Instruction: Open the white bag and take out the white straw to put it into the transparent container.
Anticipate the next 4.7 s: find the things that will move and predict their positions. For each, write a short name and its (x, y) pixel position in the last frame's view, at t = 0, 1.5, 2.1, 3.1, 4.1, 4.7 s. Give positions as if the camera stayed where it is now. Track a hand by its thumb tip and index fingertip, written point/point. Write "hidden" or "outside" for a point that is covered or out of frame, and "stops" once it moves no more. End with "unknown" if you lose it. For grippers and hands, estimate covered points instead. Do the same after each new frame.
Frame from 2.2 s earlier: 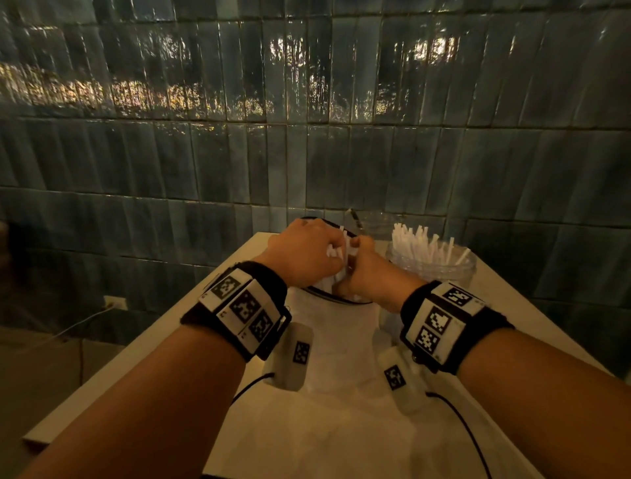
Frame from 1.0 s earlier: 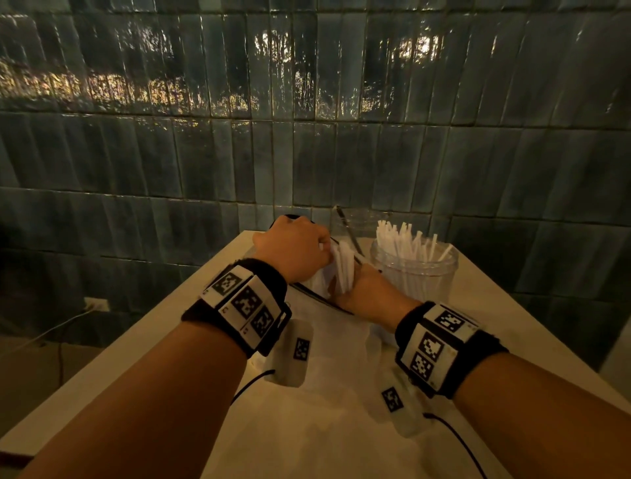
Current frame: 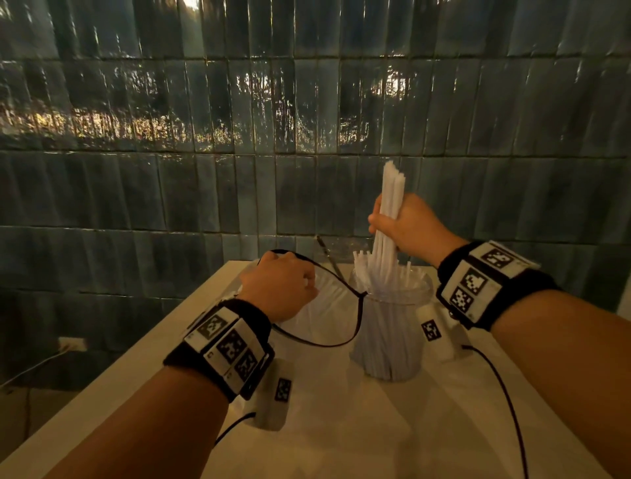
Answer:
white bag with black rim: (317, 344) (315, 343) (316, 340) (314, 342) (301, 360) (301, 362)
left hand: (318, 287)/(310, 288) (313, 285)/(309, 290) (313, 286)/(307, 290) (313, 286)/(307, 288) (309, 290)/(301, 295) (305, 289)/(300, 293)
right hand: (369, 215)/(372, 217) (339, 251)/(348, 246) (347, 248)/(333, 226) (338, 264)/(354, 263) (284, 330)/(296, 294) (285, 330)/(291, 290)

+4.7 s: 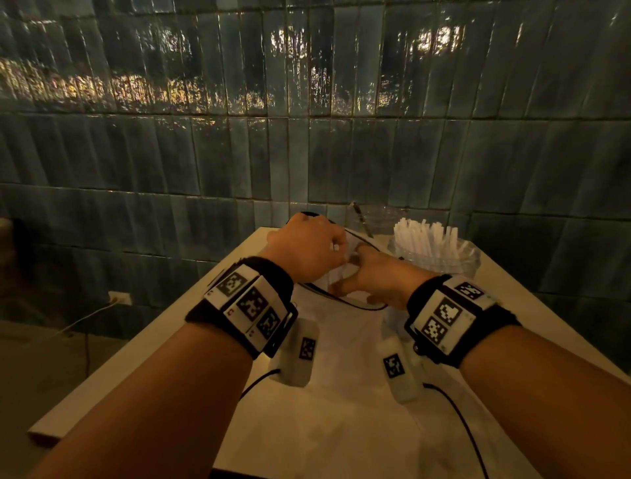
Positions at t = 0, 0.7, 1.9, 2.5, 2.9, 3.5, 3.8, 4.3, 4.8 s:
white bag with black rim: (342, 322) (345, 320) (355, 323) (358, 322) (364, 311) (361, 309) stops
bunch of white straws: hidden (351, 251) (364, 264) (380, 250) (420, 207) (444, 213) (431, 239) (426, 244) hidden
left hand: (348, 251)/(342, 254) (347, 246)/(349, 218) (359, 264)/(361, 253) (357, 240)/(348, 243) (366, 243)/(356, 244) (364, 239)/(355, 241) (363, 239)/(352, 246) stops
right hand: (326, 291)/(331, 252) (337, 267)/(334, 256) (341, 287)/(339, 250) (357, 268)/(355, 257) (401, 185)/(404, 189) (423, 190)/(430, 191) (412, 221)/(418, 215) (409, 203)/(430, 180) (405, 207)/(410, 214)

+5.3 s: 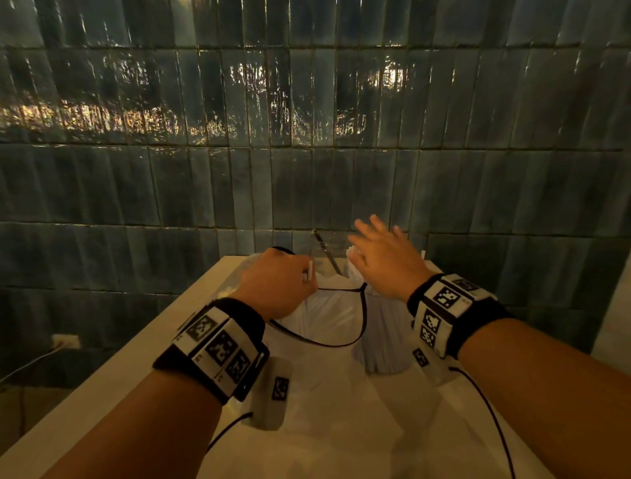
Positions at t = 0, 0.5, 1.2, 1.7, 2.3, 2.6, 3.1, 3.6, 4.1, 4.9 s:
white bag with black rim: (317, 342) (318, 343) (308, 351) (304, 357) (302, 355) (305, 357) (311, 356) (319, 348) stops
bunch of white straws: hidden hidden hidden hidden (307, 286) (304, 301) (327, 296) (365, 253) (381, 208) (365, 277)
left hand: (315, 272)/(308, 278) (315, 273)/(308, 280) (306, 280)/(301, 276) (304, 285)/(303, 264) (315, 285)/(309, 260) (304, 286)/(305, 274) (307, 287)/(312, 281) (303, 282)/(315, 279) (310, 282)/(318, 284) (310, 281)/(317, 283)
right hand: (350, 247)/(349, 233) (375, 252)/(377, 239) (305, 306)/(311, 309) (278, 327)/(269, 293) (295, 303)/(289, 280) (287, 319)/(281, 303) (303, 319)/(298, 290) (344, 253)/(349, 249) (357, 204)/(362, 197) (354, 235)/(377, 196)

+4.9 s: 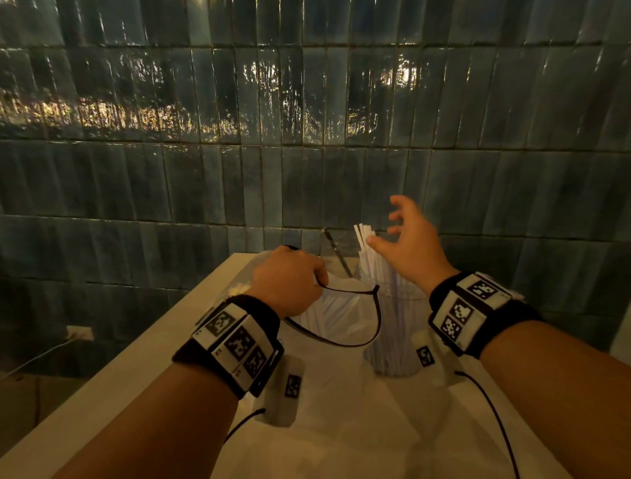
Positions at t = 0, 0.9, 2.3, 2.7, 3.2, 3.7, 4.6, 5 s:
white bag with black rim: (329, 343) (326, 343) (311, 359) (311, 356) (315, 357) (321, 360) (325, 354) (327, 347)
bunch of white straws: hidden hidden hidden (308, 283) (313, 295) (327, 293) (364, 239) (391, 204)
left hand: (321, 279)/(328, 281) (317, 280)/(323, 284) (312, 286)/(317, 269) (316, 284)/(326, 257) (318, 276)/(318, 253) (323, 297)/(323, 277) (316, 288)/(326, 286) (316, 289)/(324, 293)
right hand: (366, 234)/(390, 195) (366, 252)/(373, 253) (293, 328)/(293, 282) (289, 304)/(284, 283) (299, 321)/(298, 302) (312, 321)/(303, 290) (339, 232)/(347, 230) (371, 188)/(378, 185)

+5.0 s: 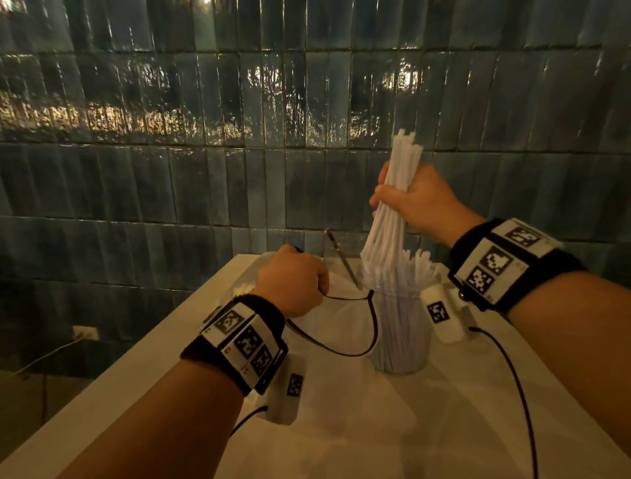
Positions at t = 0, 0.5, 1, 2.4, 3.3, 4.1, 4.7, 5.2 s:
white bag with black rim: (330, 344) (329, 343) (332, 343) (333, 347) (318, 354) (314, 357) (322, 355) (323, 356)
bunch of white straws: (392, 205) (392, 262) (389, 277) hidden hidden hidden hidden hidden
left hand: (319, 288)/(327, 291) (321, 288)/(325, 293) (322, 289)/(326, 292) (324, 290)/(330, 293) (322, 284)/(326, 282) (329, 299)/(330, 251) (329, 293)/(330, 269) (325, 287)/(325, 273)
right hand: (373, 190)/(379, 186) (371, 254)/(376, 251) (366, 250)/(387, 209) (353, 265)/(357, 248) (301, 326)/(313, 307) (293, 321)/(298, 314) (311, 320)/(306, 303) (302, 322)/(299, 294)

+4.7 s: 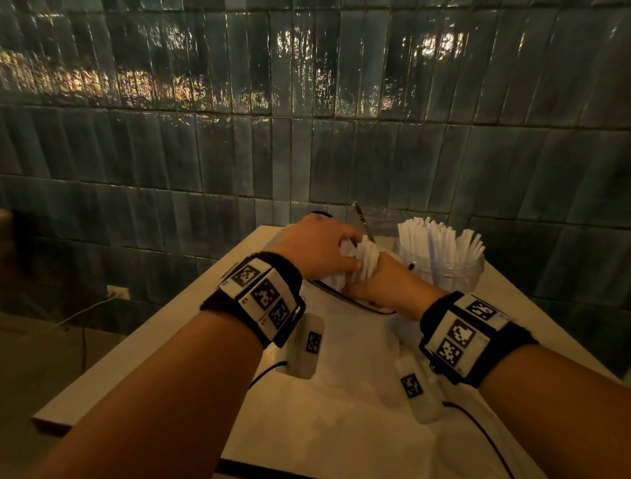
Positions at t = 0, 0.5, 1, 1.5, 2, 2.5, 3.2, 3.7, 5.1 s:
white bag with black rim: (350, 322) (351, 323) (352, 322) (353, 322) (354, 323) (356, 323) (358, 306) (360, 310) (361, 311)
bunch of white straws: (363, 262) (359, 264) (369, 258) (364, 260) (368, 260) (364, 261) (431, 186) (443, 220) hidden
left hand: (361, 262)/(361, 239) (357, 256)/(356, 244) (355, 256)/(357, 236) (360, 254)/(354, 250) (359, 246)/(372, 187) (354, 243)/(364, 215) (346, 241)/(360, 246) (349, 240)/(362, 248) (351, 238)/(364, 248)
right hand: (341, 288)/(336, 271) (332, 290)/(329, 263) (344, 290)/(340, 263) (337, 287)/(335, 262) (343, 290)/(340, 261) (347, 291)/(343, 270) (408, 175)/(411, 172) (426, 206)/(426, 206) (411, 212)/(414, 196)

